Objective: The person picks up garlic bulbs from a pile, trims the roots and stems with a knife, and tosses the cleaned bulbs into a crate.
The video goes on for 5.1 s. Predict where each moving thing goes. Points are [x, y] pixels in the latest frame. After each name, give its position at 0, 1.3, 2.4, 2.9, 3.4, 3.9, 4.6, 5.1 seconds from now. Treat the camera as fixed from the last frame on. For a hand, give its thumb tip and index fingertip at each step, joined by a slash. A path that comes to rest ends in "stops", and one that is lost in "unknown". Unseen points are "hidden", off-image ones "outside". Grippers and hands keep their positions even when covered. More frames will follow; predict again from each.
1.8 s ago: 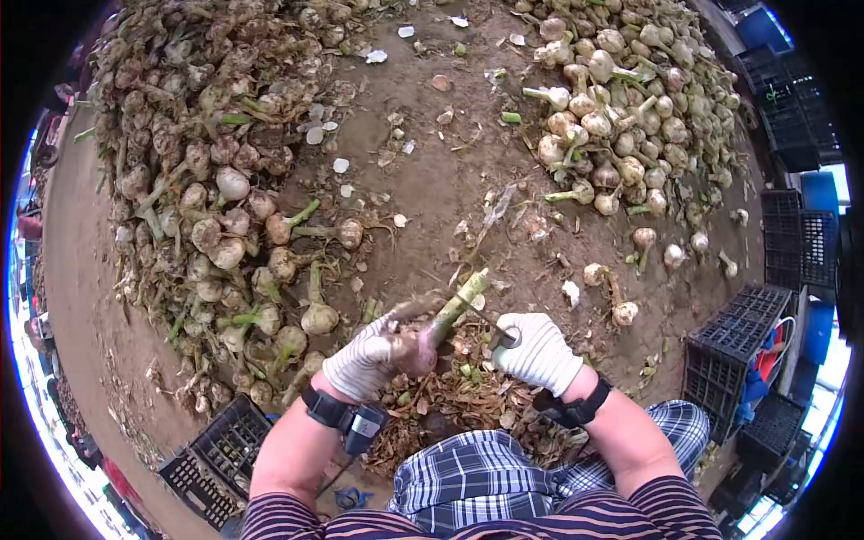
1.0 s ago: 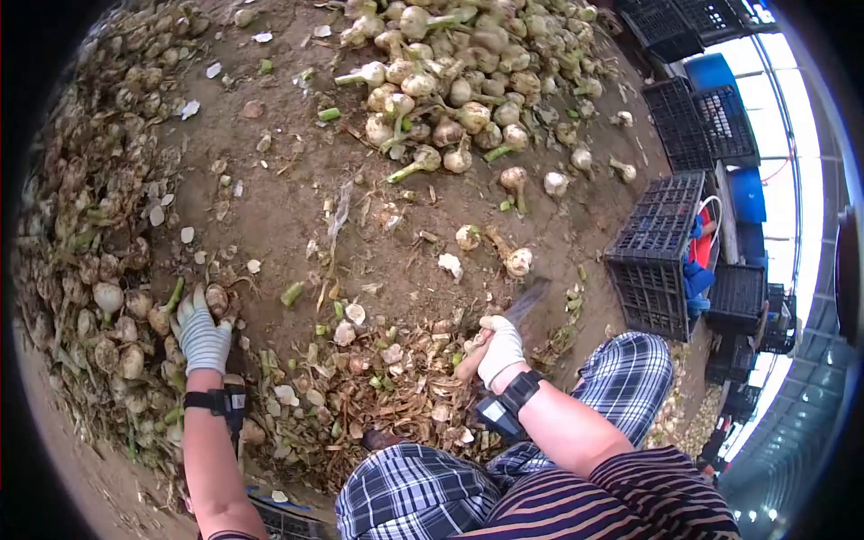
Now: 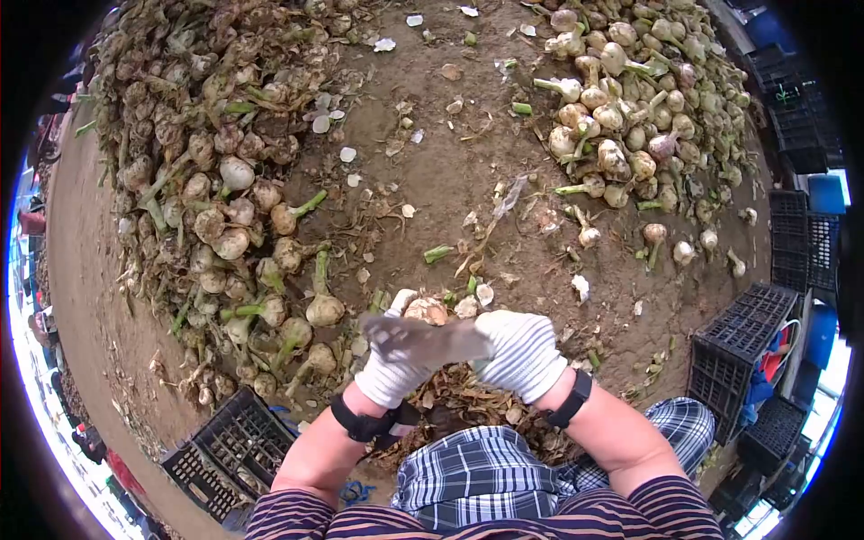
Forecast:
broad-bladed knife: [432, 342] [502, 279] [515, 296] [432, 335] [499, 301] [438, 329] [479, 298] [507, 302]
brownish garlic bulb: [427, 313] [635, 176] hidden hidden hidden hidden hidden hidden
tan garlic bulb with green stem: [283, 217] [283, 217] [344, 250] [419, 300] [417, 299] [426, 305] [402, 324] [378, 273]
left hand: [445, 328]/[436, 297] [367, 226]/[358, 169] [344, 280]/[340, 232] [427, 317]/[417, 276] [453, 324]/[420, 261] [449, 354]/[438, 315] [410, 324]/[405, 275] [402, 271]/[403, 247]
right hand: [488, 341]/[491, 333] [518, 324]/[523, 323] [524, 333]/[529, 330] [487, 350]/[489, 337] [533, 332]/[536, 322] [486, 340]/[487, 331] [498, 345]/[502, 338] [529, 361]/[533, 357]

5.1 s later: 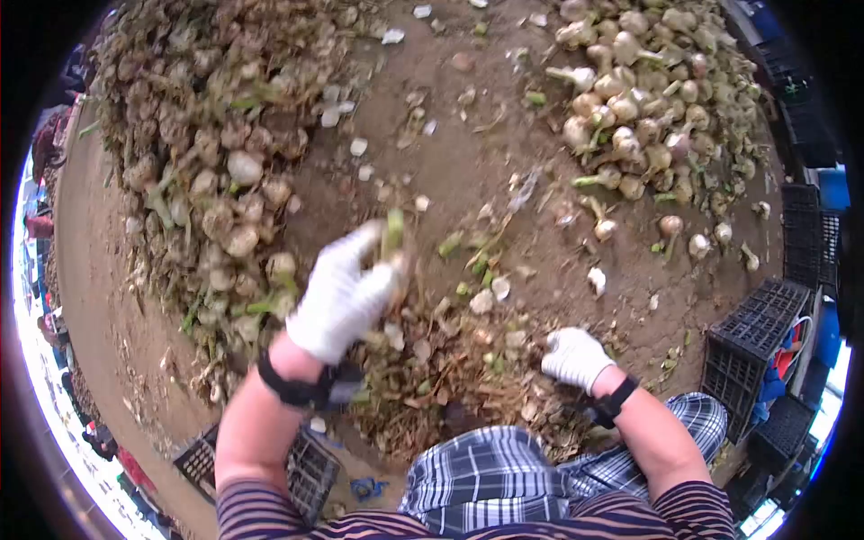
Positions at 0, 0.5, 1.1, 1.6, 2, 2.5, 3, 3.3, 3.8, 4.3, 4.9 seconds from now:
broad-bladed knife: [524, 297] [545, 300] [430, 337] [536, 286] [482, 258] [527, 264] [502, 274] [503, 282] [450, 338] [509, 295] [494, 241]
tan garlic bulb with green stem: [391, 267] [536, 240] [653, 220] stops
garlic bulb with long stem: [367, 297] [367, 297] [441, 295] [411, 279] [419, 294] [588, 86] hidden hidden hidden hidden hidden
large white garlic bulb: [336, 323] [336, 323] [336, 323] [336, 323] [336, 323] [338, 317] [339, 311] [351, 282] [415, 300] [435, 375] [405, 287]
left hand: [417, 266]/[418, 241] [365, 297]/[390, 275] [418, 274]/[445, 275] [444, 322]/[406, 249] [417, 286]/[423, 255] [355, 199]/[377, 166] [383, 329]/[339, 290] [371, 292]/[318, 268] [401, 298]/[423, 283] [467, 391]/[451, 335] [395, 274]/[418, 256]
right hand: [545, 356]/[550, 352] [542, 328]/[547, 329] [493, 347]/[490, 335] [555, 318]/[560, 312] [492, 318]/[491, 320] [523, 328]/[529, 327] [516, 323]/[520, 321] [518, 332]/[519, 329] [511, 354]/[500, 337] [533, 331]/[534, 324] [483, 311]/[486, 316]

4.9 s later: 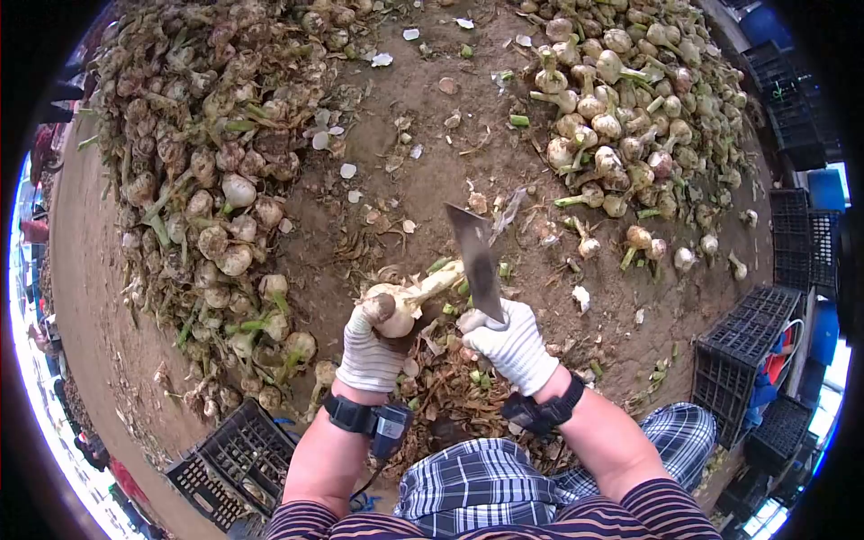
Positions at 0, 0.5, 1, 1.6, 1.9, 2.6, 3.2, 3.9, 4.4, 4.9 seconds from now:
broad-bladed knife: [477, 263] [505, 284] [454, 314] [412, 351] [501, 307] [494, 314] [472, 317] [521, 292] [408, 353] [463, 317]
large white garlic bulb: [390, 309] [659, 152] [650, 153] stops
garlic bulb with green stem: [273, 286] [273, 286] [349, 287] [417, 321] [399, 317] [417, 327] [419, 359] [661, 147] hidden hidden
garlic bulb with bright green stem: [275, 327] [275, 327] [275, 327] [275, 327] [275, 327] [275, 327] [275, 327] [319, 322] [374, 315] [408, 389]
left hand: [380, 297]/[402, 279] [420, 260]/[388, 175] [344, 312]/[333, 274] [445, 345]/[441, 318] [429, 333]/[399, 294] [444, 356]/[412, 301] [407, 355]/[435, 311] [285, 349]/[282, 300] [392, 328]/[381, 284] [405, 361]/[413, 333]
right hand: [466, 331]/[469, 335] [499, 353]/[503, 347] [491, 339]/[486, 329] [465, 359]/[460, 348] [527, 336]/[531, 329] [528, 345]/[533, 335] [499, 354]/[503, 346] [532, 336]/[536, 338] [463, 356]/[467, 350] [494, 347]/[490, 334]

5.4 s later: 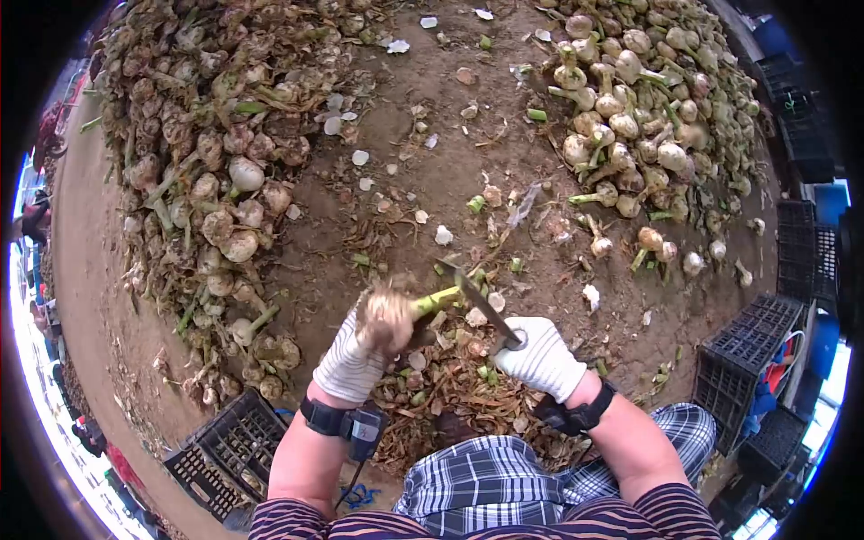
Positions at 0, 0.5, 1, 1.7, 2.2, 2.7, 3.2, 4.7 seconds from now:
broad-bladed knife: [482, 305] [470, 313] [527, 296] [417, 358] [533, 317] [424, 355] [536, 306] [427, 349]
garlic bulb with bright green stem: [386, 319] [432, 344] [665, 105] [660, 93] [660, 93] [660, 93] [660, 93] hidden
round pale garlic bulb: [303, 340] [303, 340] [303, 340] [431, 328] [397, 302] [428, 320] [371, 284] hidden
small garlic bulb: [331, 365] [331, 365] [331, 365] [331, 365] [331, 365] [331, 365] hidden [396, 316]
left hand: [387, 328]/[401, 289] [450, 340]/[456, 314] [379, 288]/[340, 267] [455, 353]/[437, 309] [435, 341]/[391, 261] [415, 303]/[434, 295] [361, 268]/[384, 263] [432, 350]/[400, 294]
right hand: [500, 350]/[501, 347] [515, 350]/[515, 339] [538, 335]/[541, 333] [483, 369]/[476, 355] [532, 334]/[533, 330] [487, 363]/[486, 351] [534, 324]/[536, 323] [482, 360]/[481, 349]

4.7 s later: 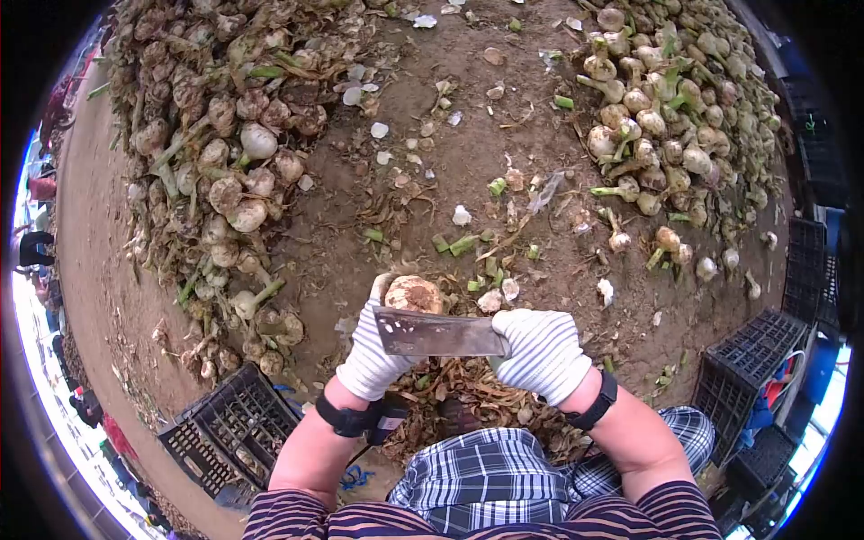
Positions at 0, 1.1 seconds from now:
broad-bladed knife: [440, 333] [495, 278]
small garlic bulb: [412, 297] [410, 274]
left hand: [446, 334]/[415, 274] [424, 306]/[407, 246]

